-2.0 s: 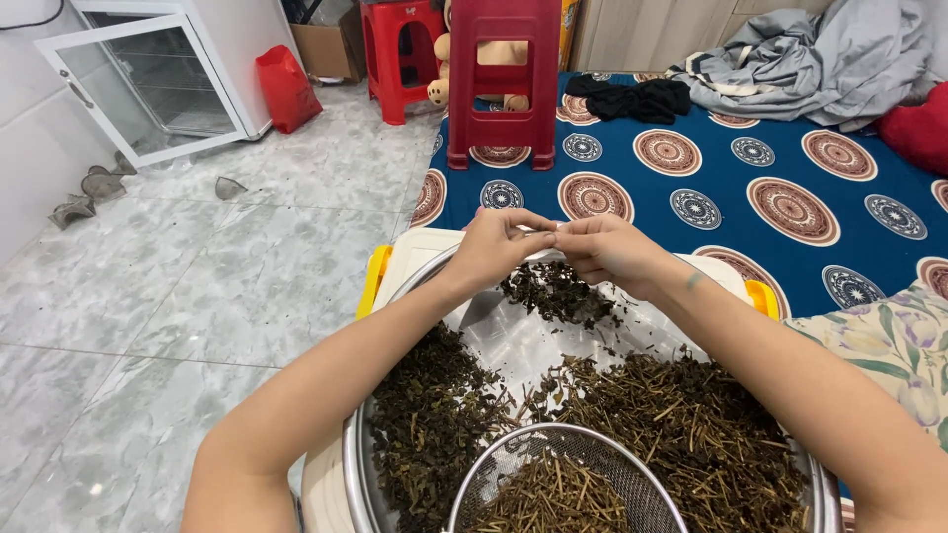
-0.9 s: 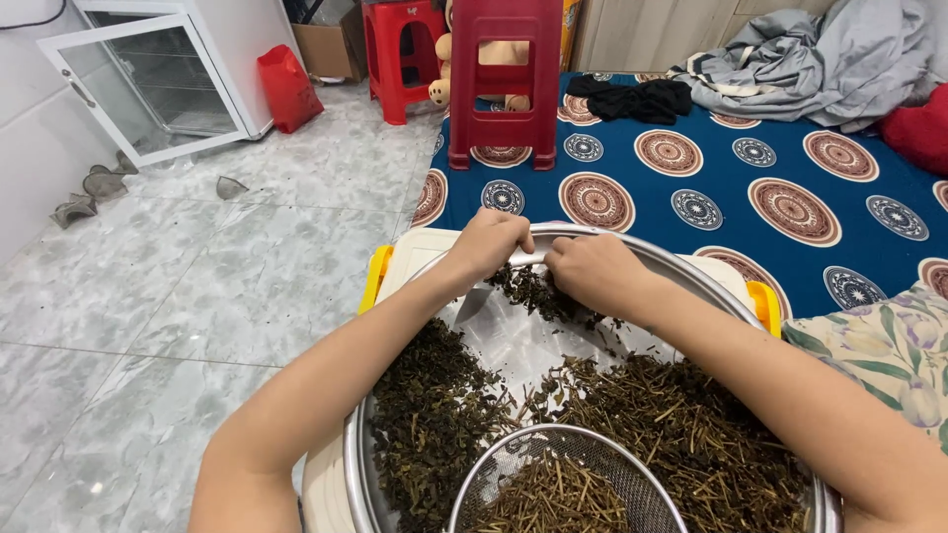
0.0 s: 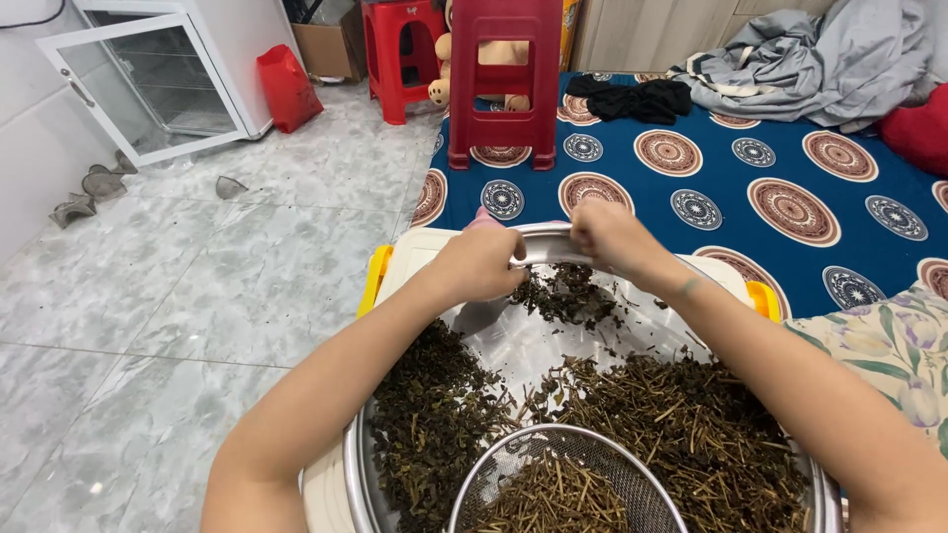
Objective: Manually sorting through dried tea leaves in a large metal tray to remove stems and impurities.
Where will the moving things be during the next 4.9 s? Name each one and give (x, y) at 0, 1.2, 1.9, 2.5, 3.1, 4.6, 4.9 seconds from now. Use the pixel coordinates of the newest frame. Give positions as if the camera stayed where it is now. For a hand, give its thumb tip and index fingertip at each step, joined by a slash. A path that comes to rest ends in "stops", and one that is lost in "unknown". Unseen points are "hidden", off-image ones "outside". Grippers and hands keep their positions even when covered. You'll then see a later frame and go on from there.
small pile of dried tea leaves: (563, 295) (567, 301) (565, 295) (539, 296) (541, 298) (570, 297) (555, 303)
left hand: (522, 265)/(522, 258) (537, 277)/(530, 278) (541, 249)/(533, 250) (516, 223)/(513, 237) (510, 220)/(513, 226) (524, 278)/(522, 283) (520, 264)/(515, 262)
right hand: (574, 230)/(578, 234) (563, 268)/(557, 267) (547, 242)/(550, 255) (542, 291)/(540, 289) (543, 288)/(542, 285) (555, 252)/(547, 250) (562, 283)/(556, 278)

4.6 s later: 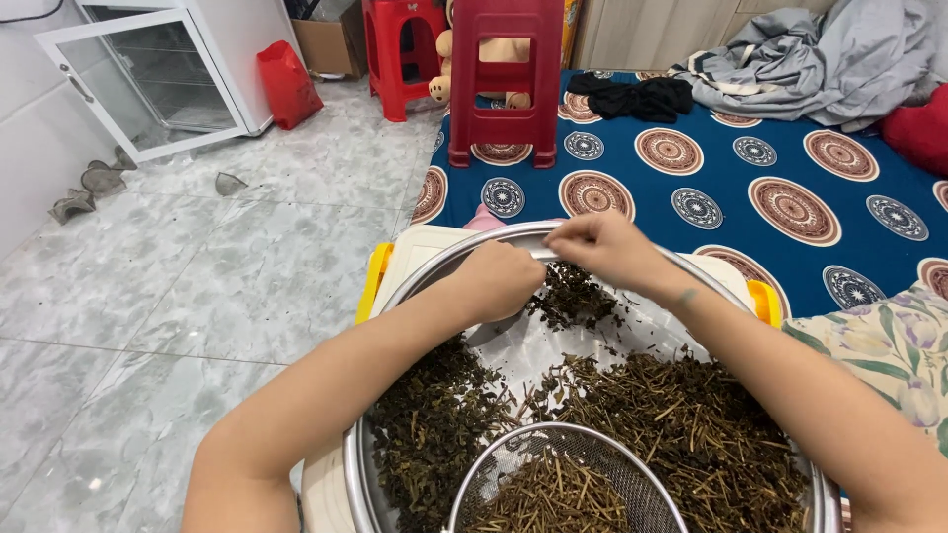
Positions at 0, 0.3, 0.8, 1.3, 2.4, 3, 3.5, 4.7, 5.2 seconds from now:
left hand: (524, 277)/(522, 282) (520, 263)/(515, 261) (534, 281)/(534, 278) (537, 283)/(540, 277) (548, 295)/(541, 290) (519, 211)/(514, 231) (548, 270)/(547, 274) (534, 261)/(528, 264) (534, 270)/(528, 275)
right hand: (555, 252)/(547, 249) (562, 282)/(556, 277) (574, 314)/(575, 301) (575, 291)/(575, 288) (618, 230)/(622, 247) (626, 221)/(611, 240) (571, 286)/(556, 286) (565, 285)/(559, 278) (570, 285)/(569, 276)

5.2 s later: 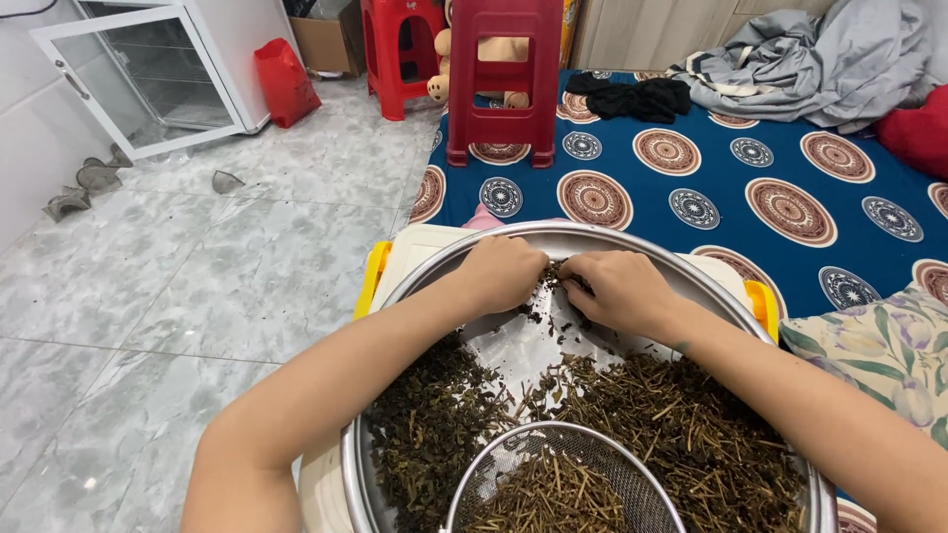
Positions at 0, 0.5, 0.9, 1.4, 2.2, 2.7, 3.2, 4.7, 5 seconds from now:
small pile of dried tea leaves: (552, 287) (556, 289) (544, 287) (571, 295) (571, 280) (571, 280) (568, 277) (581, 290) (573, 285)
left hand: (533, 269)/(527, 273) (553, 262)/(540, 261) (522, 229)/(519, 234) (543, 272)/(542, 273) (523, 236)/(521, 236) (554, 305)/(546, 320) (558, 336)/(541, 323) (545, 326)/(526, 322) (558, 296)/(538, 293)
right hand: (569, 284)/(568, 274) (573, 270)/(568, 265) (564, 287)/(558, 285) (577, 261)/(577, 263) (548, 358)/(533, 353) (563, 363)/(567, 353) (569, 329)/(576, 318) (624, 222)/(621, 251) (569, 298)/(591, 317)

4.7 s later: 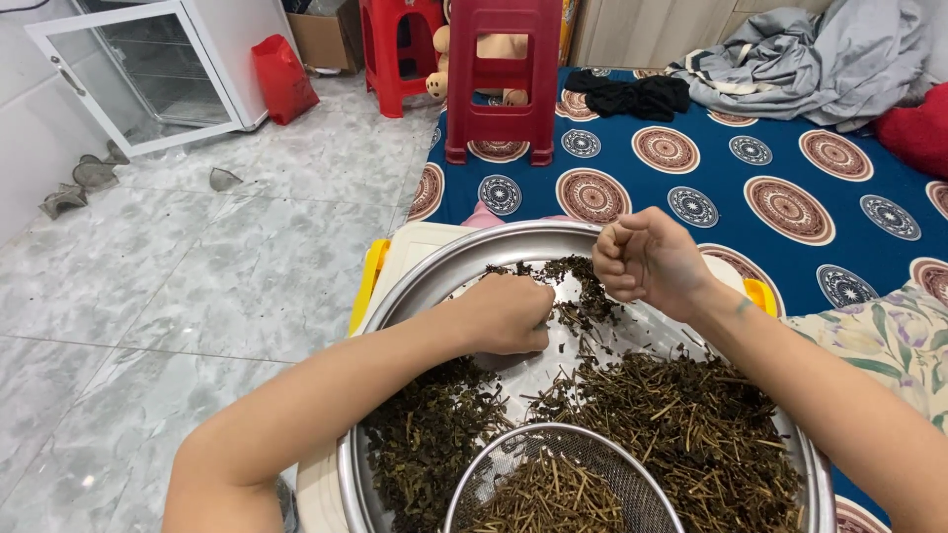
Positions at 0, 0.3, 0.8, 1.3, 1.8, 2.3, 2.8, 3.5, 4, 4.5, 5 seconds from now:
small pile of dried tea leaves: (578, 290) (569, 286) (565, 288) (556, 291) (560, 290) (564, 288) (563, 277) (578, 290) (585, 296) (551, 287) (546, 285)
left hand: (541, 327)/(522, 323) (554, 297)/(534, 294) (553, 278)/(545, 282) (549, 275)/(543, 278) (581, 286)/(578, 268) (533, 312)/(525, 305) (533, 301)/(530, 302) (550, 317)/(552, 316) (564, 307)/(550, 290) (509, 227)/(511, 235) (531, 232)/(523, 253)
right hand: (620, 222)/(617, 251) (565, 298)/(588, 317) (571, 316)/(567, 307) (567, 293)/(569, 293) (565, 252)/(570, 285) (560, 305)/(558, 305) (567, 310)/(571, 303) (612, 221)/(613, 244) (583, 248)/(581, 256) (559, 293)/(551, 289) (568, 298)/(571, 300)

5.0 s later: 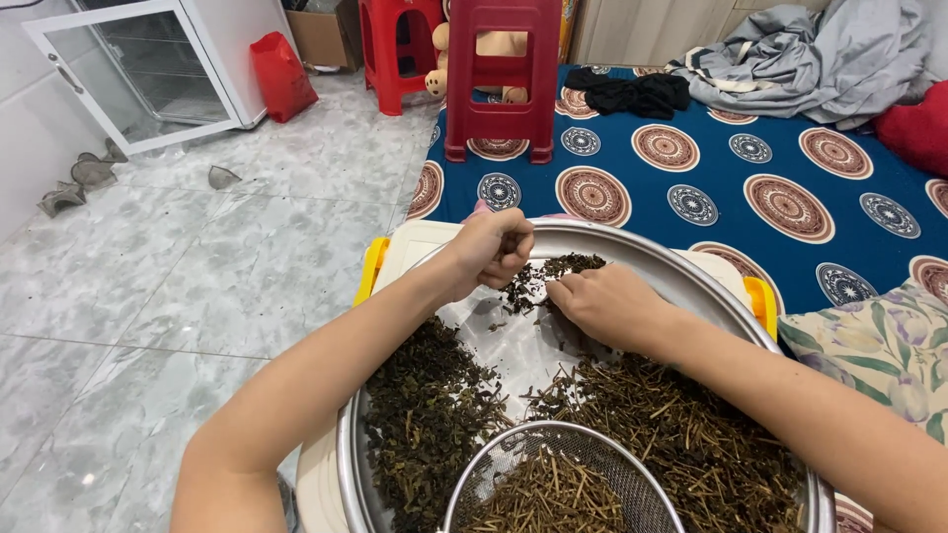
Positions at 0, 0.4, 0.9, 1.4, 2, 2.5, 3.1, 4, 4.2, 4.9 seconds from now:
small pile of dried tea leaves: (547, 283) (567, 287) (578, 291) (578, 292) (564, 293) (549, 280) (573, 291) (554, 278) stops
left hand: (531, 230)/(523, 250) (552, 231)/(533, 267) (541, 306)/(536, 303) (544, 297)/(542, 294) (524, 222)/(514, 237) (534, 244)/(535, 258) (531, 301)/(529, 303) (518, 320)/(518, 320) (515, 323)/(510, 322) (512, 310)/(505, 314)
right hand: (568, 296)/(571, 298) (585, 254)/(590, 258) (602, 231)/(599, 243) (587, 242)/(589, 253) (561, 264)/(557, 278) (549, 300)/(550, 297) (584, 245)/(585, 252) (557, 290)/(523, 293) (555, 289)/(530, 298) (542, 298)/(531, 286)

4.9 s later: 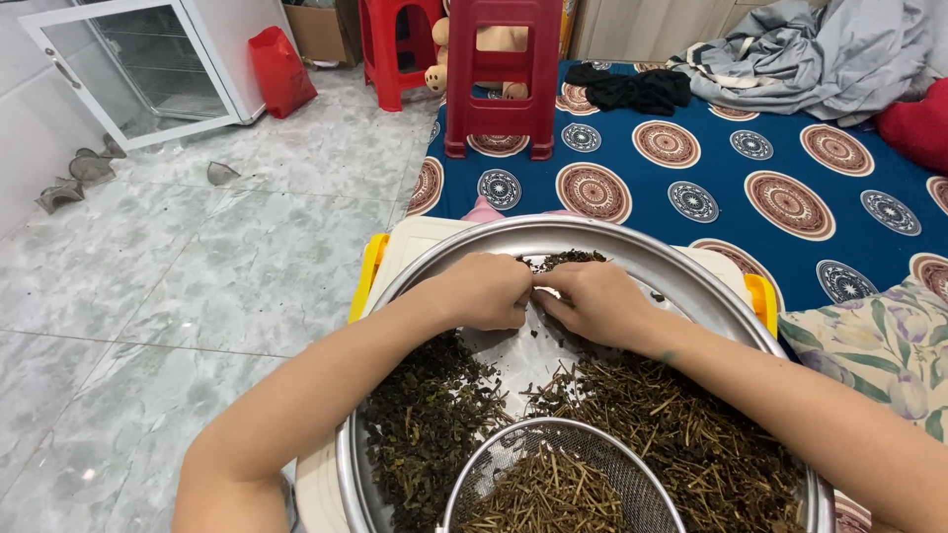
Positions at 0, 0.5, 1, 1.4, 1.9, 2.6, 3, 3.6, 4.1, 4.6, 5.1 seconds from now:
small pile of dried tea leaves: (554, 268) (549, 268) (535, 277) (534, 277) (541, 285) (537, 277) (545, 275) (583, 287) (562, 287) stops
left hand: (512, 307)/(505, 311) (520, 308)/(509, 310) (586, 519)/(621, 509) (636, 446)/(707, 453) (586, 437)/(717, 426) (500, 311)/(495, 297) (508, 313)/(503, 300) (536, 311)/(528, 304) (556, 367)/(562, 371) (514, 335)/(512, 316) (567, 385)/(586, 388)
right hand: (543, 295)/(531, 284) (546, 293)/(558, 290) (542, 307)/(519, 299) (548, 308)/(539, 301) (561, 256)/(571, 266) (560, 271)/(558, 286) (564, 275)/(576, 298) (602, 481)/(547, 496) (582, 274)/(570, 282) (560, 265)/(558, 260) (576, 253)/(575, 251)

